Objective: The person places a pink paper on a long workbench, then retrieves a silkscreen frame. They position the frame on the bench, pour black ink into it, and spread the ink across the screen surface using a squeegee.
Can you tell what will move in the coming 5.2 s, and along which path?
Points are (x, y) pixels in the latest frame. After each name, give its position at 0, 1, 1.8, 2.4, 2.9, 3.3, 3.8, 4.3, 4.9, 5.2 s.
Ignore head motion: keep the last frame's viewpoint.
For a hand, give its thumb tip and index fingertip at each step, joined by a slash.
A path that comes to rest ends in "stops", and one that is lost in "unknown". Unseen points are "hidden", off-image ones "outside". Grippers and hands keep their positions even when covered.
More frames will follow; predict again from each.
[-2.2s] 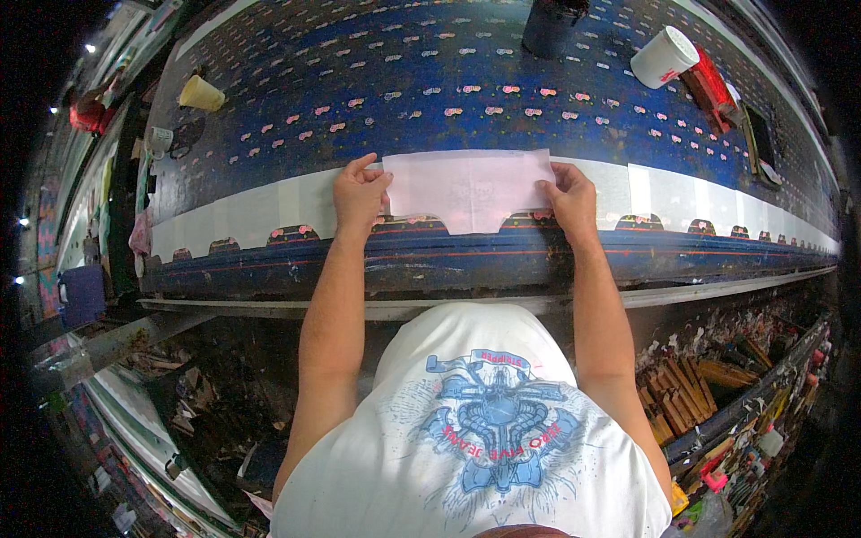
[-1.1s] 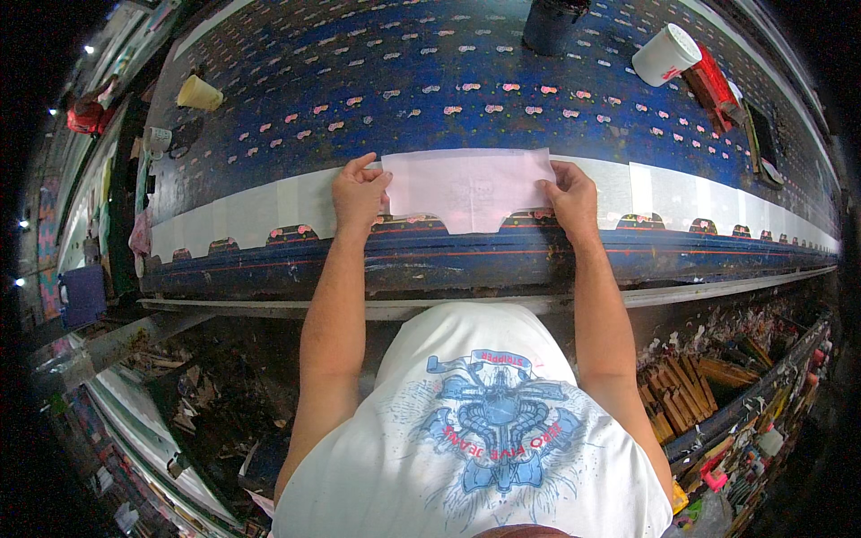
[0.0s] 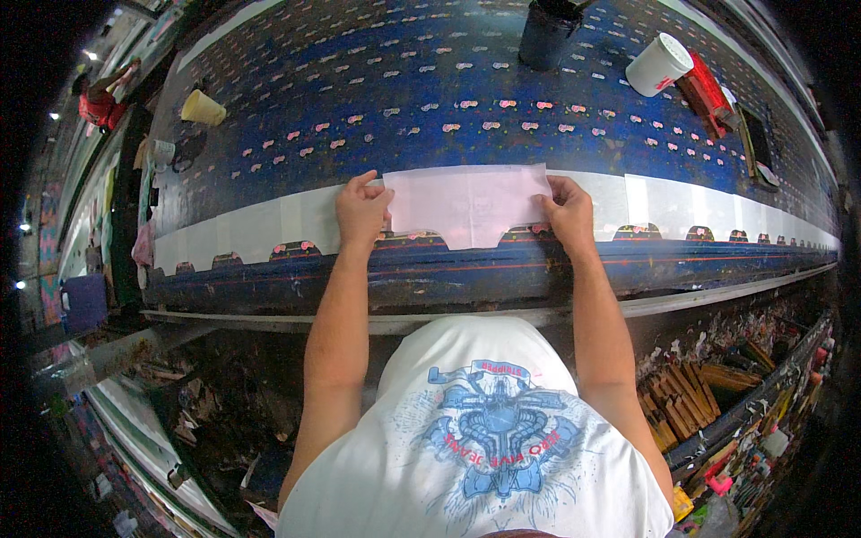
pale pink fabric cutout: (467, 202) (468, 204) (469, 204) (469, 202) (476, 200) (487, 191) (396, 289) (299, 406) (232, 446) (198, 424)
left hand: (392, 193)/(375, 176) (393, 194)/(376, 175) (389, 188)/(373, 174) (392, 190)/(376, 172) (403, 191)/(388, 170) (413, 188)/(405, 177) (316, 347)/(321, 349) (254, 414)/(253, 411) (212, 436)/(211, 434) (187, 420)/(189, 418)
right hand: (538, 193)/(542, 181) (542, 195)/(542, 181) (540, 193)/(544, 180) (542, 188)/(549, 177) (550, 189)/(558, 176) (557, 188)/(567, 173) (454, 237)/(455, 220) (319, 370)/(308, 366) (256, 386)/(248, 385) (221, 371)/(217, 372)

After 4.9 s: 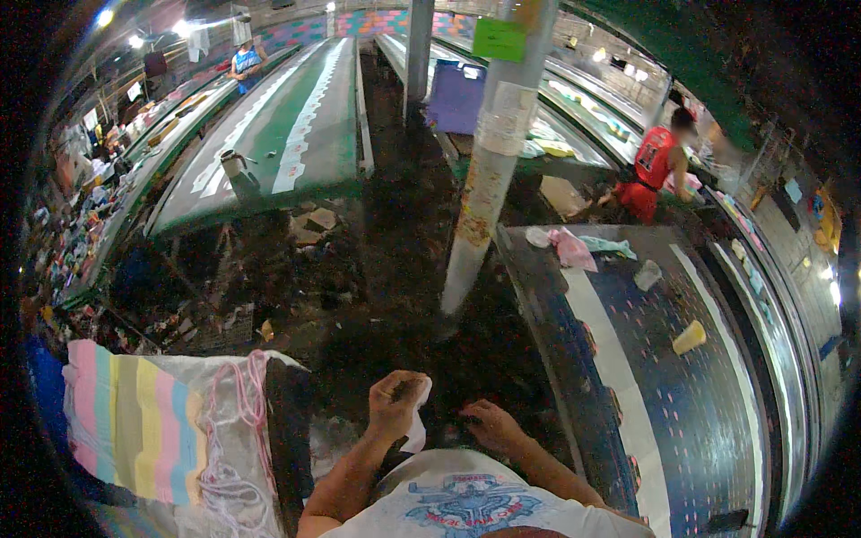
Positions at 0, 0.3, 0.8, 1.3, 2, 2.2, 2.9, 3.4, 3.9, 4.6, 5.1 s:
pale pink fabric cutout: (416, 420) (398, 324) (378, 238) (383, 181) (472, 155) (502, 161) (573, 169) (626, 188) (662, 206) (690, 218) (704, 231)
left hand: (422, 381)/(422, 378) (400, 302)/(399, 303) (379, 226)/(379, 227) (388, 177)/(389, 176) (475, 153)/(475, 154) (505, 158)/(505, 161) (578, 167)/(577, 169) (629, 187)/(627, 188) (664, 206)/(665, 206) (691, 219)/(692, 220) (704, 232)/(706, 234)
right hand: (468, 428)/(462, 414) (450, 355)/(445, 345) (386, 205)/(384, 201) (398, 215)/(401, 218) (512, 222)/(514, 224) (526, 225)/(529, 225) (578, 194)/(578, 194) (642, 206)/(643, 205) (678, 230)/(679, 231) (669, 260)/(669, 266) (702, 277)/(704, 280)

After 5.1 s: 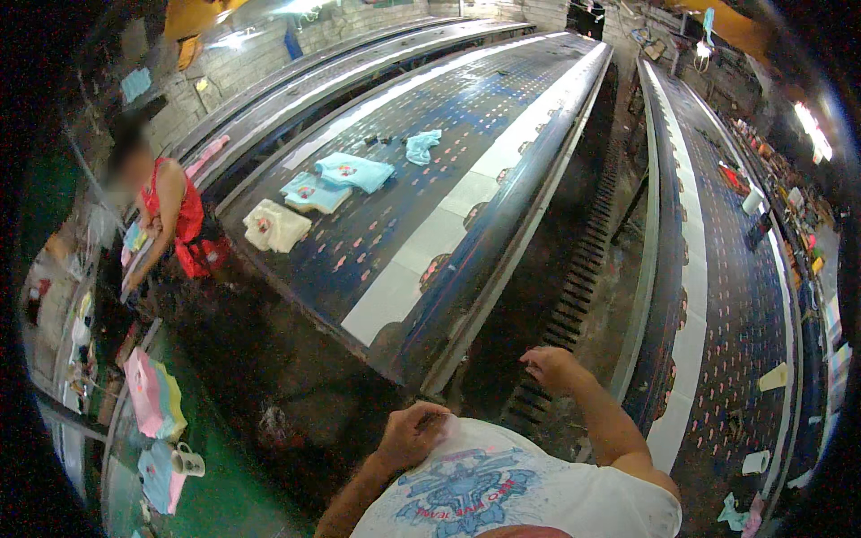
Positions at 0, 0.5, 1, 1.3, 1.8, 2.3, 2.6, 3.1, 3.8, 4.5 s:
pale pink fabric cutout: (439, 424) (467, 372) (450, 343) (465, 306) (485, 272) (448, 274) (437, 311) (369, 394) (307, 400) (208, 334)
left hand: (446, 424)/(444, 412) (459, 367)/(456, 366) (414, 316)/(416, 322) (426, 287)/(426, 290) (449, 274)/(445, 275) (425, 304)/(421, 305) (404, 353)/(401, 354) (322, 442)/(320, 440) (282, 438)/(278, 435) (188, 351)/(188, 350)
right hand: (529, 370)/(524, 359) (472, 350)/(463, 342) (481, 347)/(476, 341) (500, 298)/(495, 294) (500, 248)/(491, 248) (472, 237)/(464, 238) (460, 261)/(445, 261) (388, 331)/(382, 333) (330, 339)/(326, 339) (226, 311)/(223, 312)

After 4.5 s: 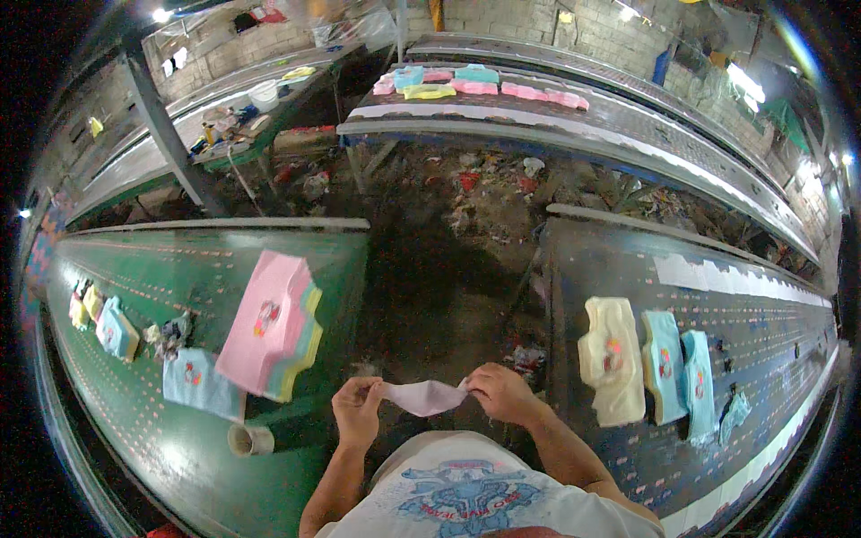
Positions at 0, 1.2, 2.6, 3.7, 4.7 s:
pale pink fabric cutout: (426, 397) (521, 152) (649, 177) (723, 206) (756, 223)
left hand: (378, 383)/(379, 380) (500, 138)/(501, 137) (645, 155)/(646, 155) (718, 188)/(718, 188) (749, 208)/(749, 207)
right hand: (475, 393)/(470, 389) (541, 170)/(540, 164) (657, 208)/(658, 207) (730, 229)/(729, 228) (767, 241)/(766, 241)

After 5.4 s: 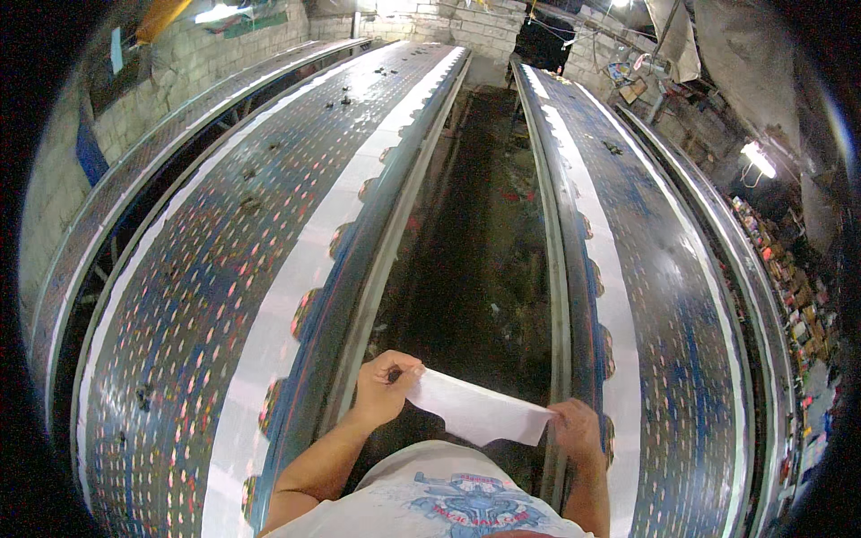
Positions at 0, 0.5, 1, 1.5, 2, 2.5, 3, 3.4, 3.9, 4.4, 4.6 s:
pale pink fabric cutout: (478, 412) (479, 242) (489, 158) (501, 129) (492, 106) (511, 91) (525, 96) (530, 92) (530, 85) (544, 99) (544, 99)
left hand: (417, 368)/(416, 366) (427, 239)/(426, 237) (458, 152)/(456, 151) (475, 119)/(475, 118) (464, 109)/(464, 107) (493, 89)/(494, 88) (514, 90)/(518, 89) (519, 91)/(522, 90) (525, 85)/(526, 86) (549, 103)/(549, 105) (550, 105)/(550, 105)
right hand: (555, 414)/(551, 407) (531, 239)/(528, 233) (534, 176)/(531, 174) (533, 144)/(531, 143) (518, 108)/(516, 105) (532, 107)/(532, 105) (537, 116)/(539, 117) (537, 108)/(538, 108) (530, 100)/(531, 100) (552, 116)/(553, 118) (552, 116)/(552, 119)

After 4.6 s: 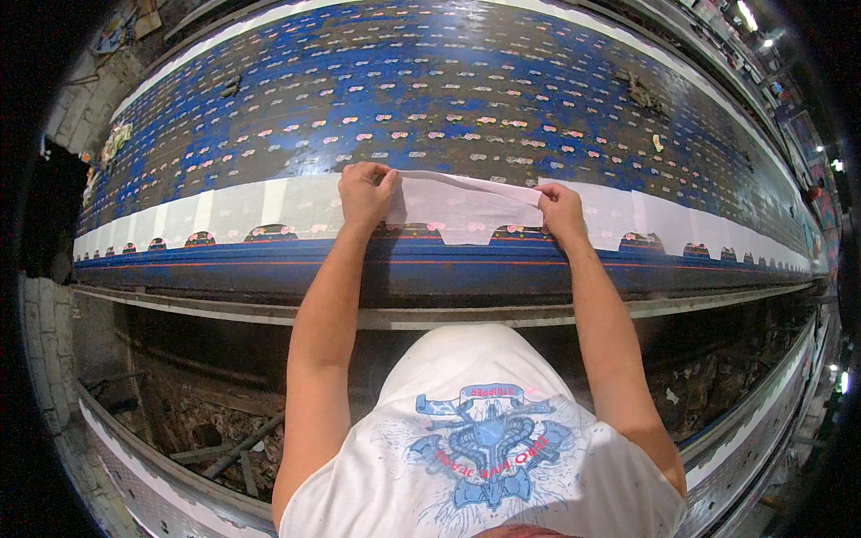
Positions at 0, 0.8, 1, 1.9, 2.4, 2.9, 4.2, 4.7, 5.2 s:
left hand: (394, 173)/(388, 173) (520, 233)/(497, 182) (536, 233)/(515, 183) (514, 328)/(498, 295) (369, 405)/(346, 390) (301, 452)/(283, 441) (141, 411)/(139, 408) (94, 368)/(92, 360) (91, 350)/(90, 344)
right hand: (537, 194)/(533, 193) (547, 185)/(542, 180) (548, 185)/(540, 180) (461, 213)/(453, 183) (335, 225)/(326, 183) (268, 230)/(265, 191) (116, 256)/(114, 234) (103, 255)/(100, 236) (86, 257)/(84, 240)

